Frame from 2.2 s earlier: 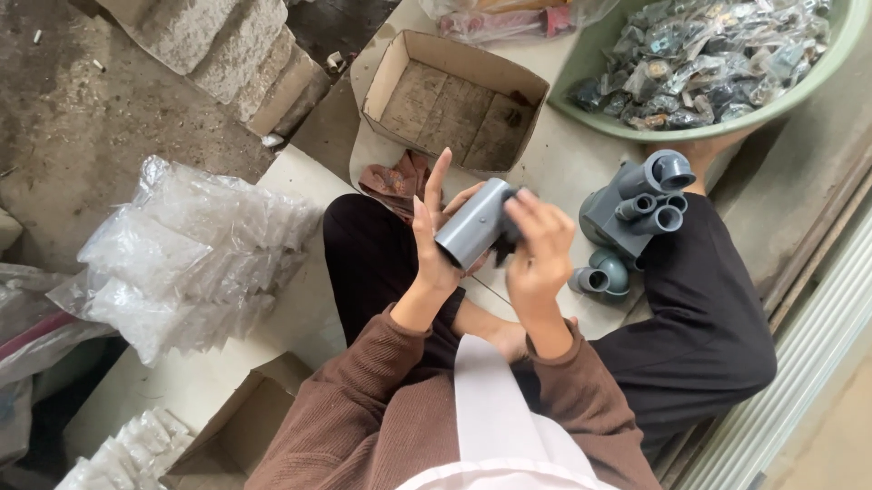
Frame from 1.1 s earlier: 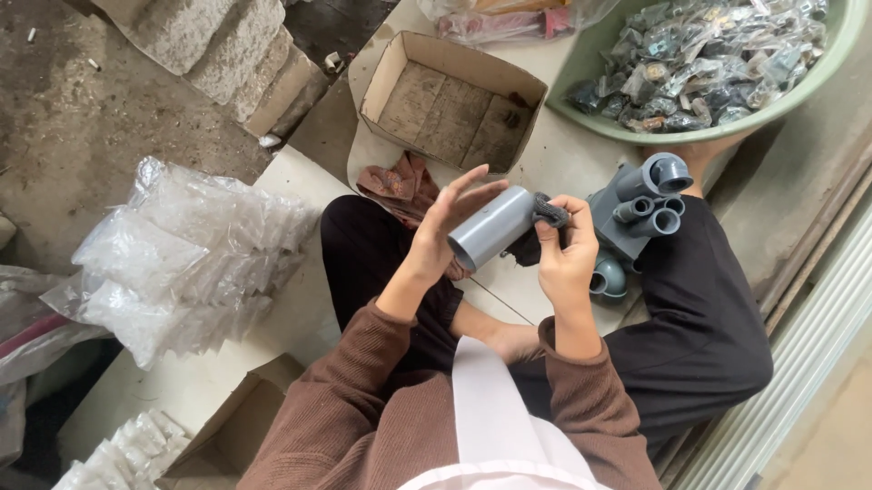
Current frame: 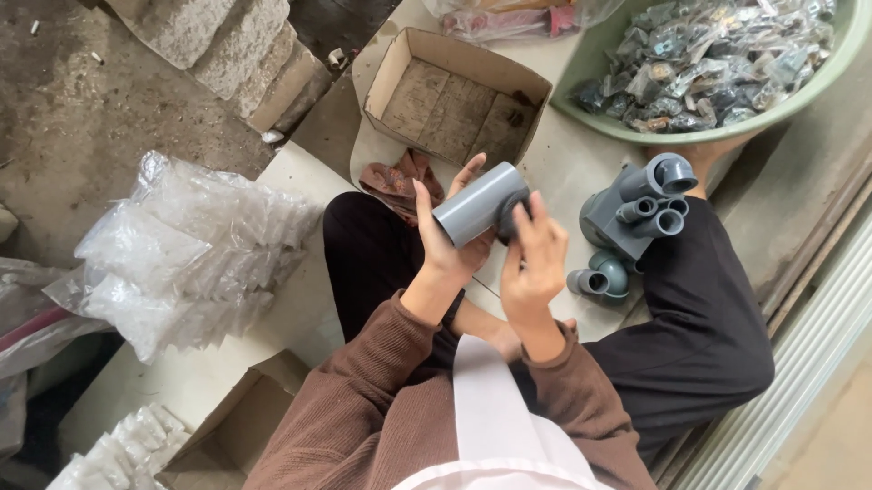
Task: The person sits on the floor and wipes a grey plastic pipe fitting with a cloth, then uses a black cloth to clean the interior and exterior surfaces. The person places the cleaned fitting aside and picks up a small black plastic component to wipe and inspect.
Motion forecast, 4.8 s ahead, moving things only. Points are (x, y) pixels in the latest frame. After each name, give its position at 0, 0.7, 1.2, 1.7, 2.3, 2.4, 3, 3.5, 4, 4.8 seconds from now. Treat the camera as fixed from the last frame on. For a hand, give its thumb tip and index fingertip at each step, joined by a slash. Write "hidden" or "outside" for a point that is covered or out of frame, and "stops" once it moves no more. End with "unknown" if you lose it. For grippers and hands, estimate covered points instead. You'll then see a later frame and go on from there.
grey plastic pipe fitting: (480, 204) (488, 217) (502, 228) (493, 237) (487, 221) (482, 225) (481, 214) (458, 212) (450, 207) (454, 222)
black cloth: (512, 218) (527, 226) (539, 215) (530, 242) (539, 230) (531, 231) (502, 246) (506, 237) (491, 240) (489, 257)
left hand: (410, 178)/(480, 153) (406, 196)/(467, 144) (491, 285)/(493, 154) (471, 303)/(500, 166) (414, 181)/(464, 185) (413, 175)/(468, 179) (430, 211)/(431, 160) (400, 195)/(410, 158) (390, 193)/(398, 163) (399, 195)/(413, 164)
right hand: (522, 227)/(514, 210) (547, 228)/(535, 209) (521, 240)/(495, 228) (528, 236)/(543, 180) (537, 240)/(530, 259) (539, 243)/(525, 262) (504, 242)/(537, 214) (513, 241)/(551, 214) (471, 246)/(490, 213) (482, 275)/(492, 222)

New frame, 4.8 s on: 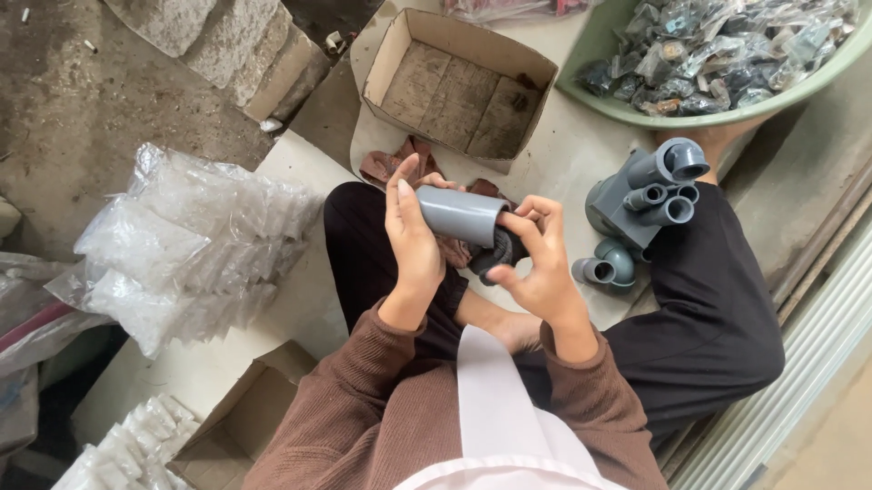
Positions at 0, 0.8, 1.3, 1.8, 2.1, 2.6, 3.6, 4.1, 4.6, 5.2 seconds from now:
grey plastic pipe fitting: (459, 216) (466, 209) (470, 215) (490, 221) (501, 206) (497, 221) (503, 209) (492, 213) (473, 193) (477, 217)
black cloth: (496, 252) (499, 245) (492, 249) (502, 256) (516, 243) (519, 250) (528, 252) (520, 251) (551, 254) (579, 214)
left hand: (402, 189)/(416, 156) (420, 167)/(437, 151) (415, 176)/(432, 159) (446, 255)/(462, 212) (479, 180)/(488, 161) (492, 255)/(493, 228) (473, 224)/(481, 182) (482, 228)/(465, 167) (435, 184)/(465, 193) (501, 249)/(483, 185)
right hand: (489, 270)/(499, 216) (489, 256)/(504, 211) (478, 250)/(501, 231) (526, 231)/(520, 227) (518, 231)/(535, 225) (539, 211)/(526, 215) (558, 225)/(546, 207) (503, 246)/(515, 226) (579, 220)/(579, 203) (607, 221)/(609, 169)

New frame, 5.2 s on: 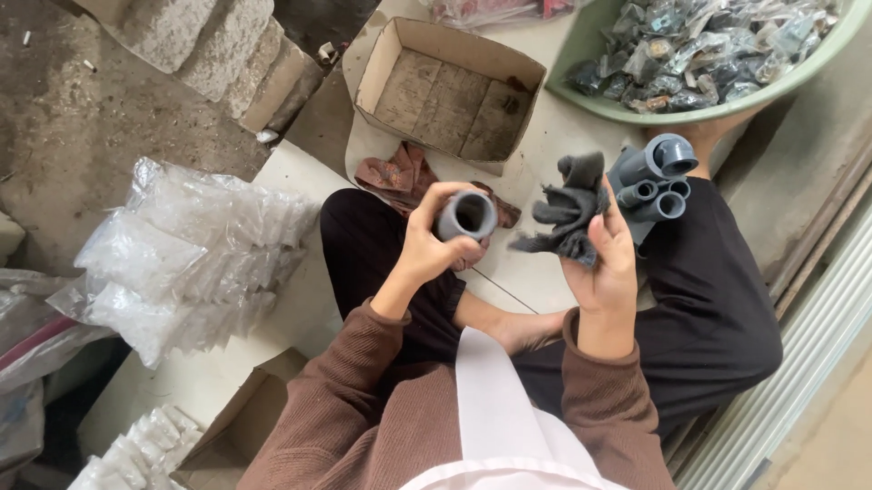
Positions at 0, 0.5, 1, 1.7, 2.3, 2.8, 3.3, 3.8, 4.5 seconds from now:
grey plastic pipe fitting: (467, 218) (458, 239) (441, 264) (458, 272) (482, 244) (487, 230) (500, 222) (495, 245) (436, 191)
black cloth: (568, 211) (493, 273) (492, 285) (506, 298) (504, 283) (509, 271) (527, 281) (554, 297) (529, 233)
left hand: (491, 248)/(472, 186) (458, 249)/(477, 210) (467, 219)/(477, 233) (488, 227)/(490, 249) (497, 240)/(497, 223) (496, 212)/(488, 210) (464, 164)/(484, 152) (438, 283)/(485, 204) (429, 196)/(411, 196)
right hand: (595, 217)/(596, 166) (481, 273)/(476, 239) (460, 290)/(465, 255) (478, 295)/(485, 274) (481, 269)/(496, 252) (490, 260)/(512, 233) (530, 244)/(536, 255) (546, 261)/(539, 255) (522, 251)/(531, 225)

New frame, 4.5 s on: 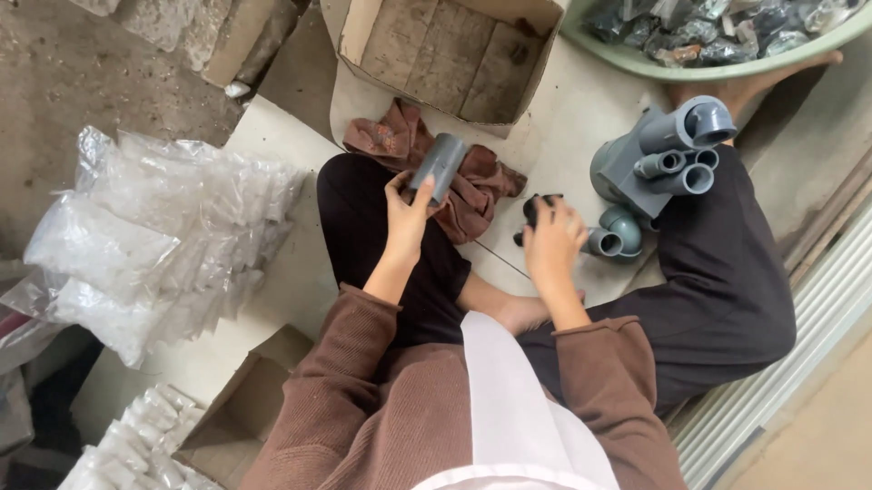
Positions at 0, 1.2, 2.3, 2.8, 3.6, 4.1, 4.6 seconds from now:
grey plastic pipe fitting: (436, 169) (480, 198) (492, 196) (492, 183) (498, 181) (497, 185) (513, 208)
black cloth: (537, 214) (558, 232) stops
reddish-brown rag: (436, 170) (478, 173) (472, 184) (471, 188) (471, 196) stops
left hand: (430, 176)/(408, 173) (467, 206)/(471, 208) (494, 208)/(481, 186) (479, 196)/(476, 182) (500, 178)/(497, 141) (495, 178)/(492, 148) (506, 191)/(510, 160)
right hand: (527, 230)/(538, 203) (500, 206)/(494, 183) (519, 195)/(523, 166) (516, 203)/(512, 179) (526, 204)/(490, 225) (503, 215)/(517, 179) (548, 178)/(536, 160)

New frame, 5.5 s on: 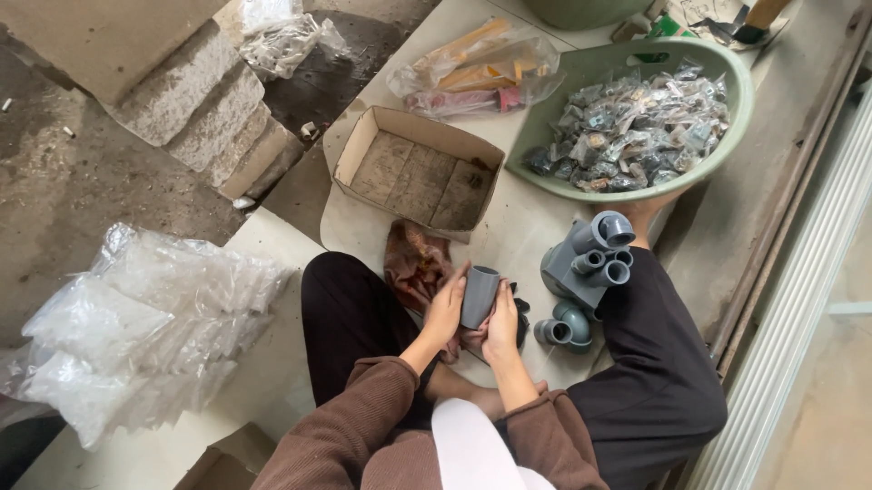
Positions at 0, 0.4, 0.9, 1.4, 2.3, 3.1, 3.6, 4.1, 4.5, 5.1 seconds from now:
grey plastic pipe fitting: (478, 297) (469, 287) (462, 281) (450, 277) (469, 293) (475, 273) (490, 262) (571, 336) (560, 337) (566, 332)
reddish-brown rag: (426, 276) (426, 275) (426, 276) (418, 274) (428, 281) (431, 279) (435, 281) (437, 273) (442, 268) (445, 280)
left hand: (461, 279)/(468, 261) (478, 271)/(470, 247) (459, 254)/(461, 244) (463, 263)/(455, 246) (464, 260)/(471, 243) (453, 246)/(480, 230) (499, 266)/(481, 224) (586, 345)/(597, 290) (573, 344)/(595, 298) (527, 299)/(532, 262)
right hand: (502, 285)/(502, 277) (481, 301)/(489, 271) (478, 292)/(481, 262) (458, 305)/(459, 274) (494, 282)/(486, 260) (500, 284)/(489, 266) (482, 299)/(480, 300) (461, 306)/(471, 298) (460, 303)/(473, 294) (459, 299)/(467, 277)

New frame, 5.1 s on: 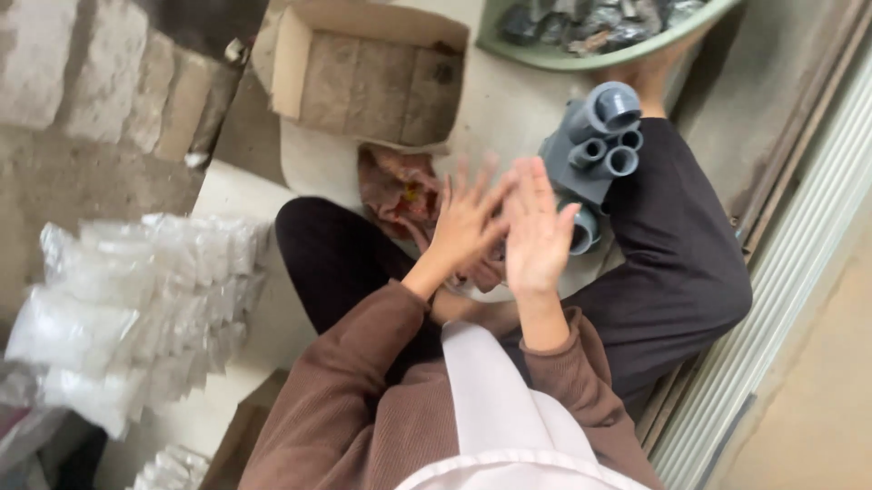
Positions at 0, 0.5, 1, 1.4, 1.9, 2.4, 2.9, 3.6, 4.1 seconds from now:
black cloth: (506, 217) (503, 214) (502, 204) (498, 203) (503, 208) (485, 204) (468, 225) (462, 229) (464, 221)
small black plastic component: (443, 73) (443, 73) (443, 71) (435, 74) (437, 168) (435, 222) (443, 222) (450, 228) (452, 230)
left hand: (513, 222)/(514, 176) (416, 156)/(416, 141) (448, 88)/(433, 64) (446, 79)/(429, 68) (453, 172)/(434, 156) (449, 228)/(431, 199) (447, 229)/(441, 205) (451, 230)/(447, 215) (460, 236)/(452, 216)
right hand: (442, 228)/(447, 201) (479, 220)/(483, 199) (485, 204)/(483, 192) (495, 197)/(494, 183) (514, 215)/(515, 210) (504, 212)/(509, 207) (477, 229)/(482, 202) (461, 231)/(467, 225) (469, 229)/(479, 227)

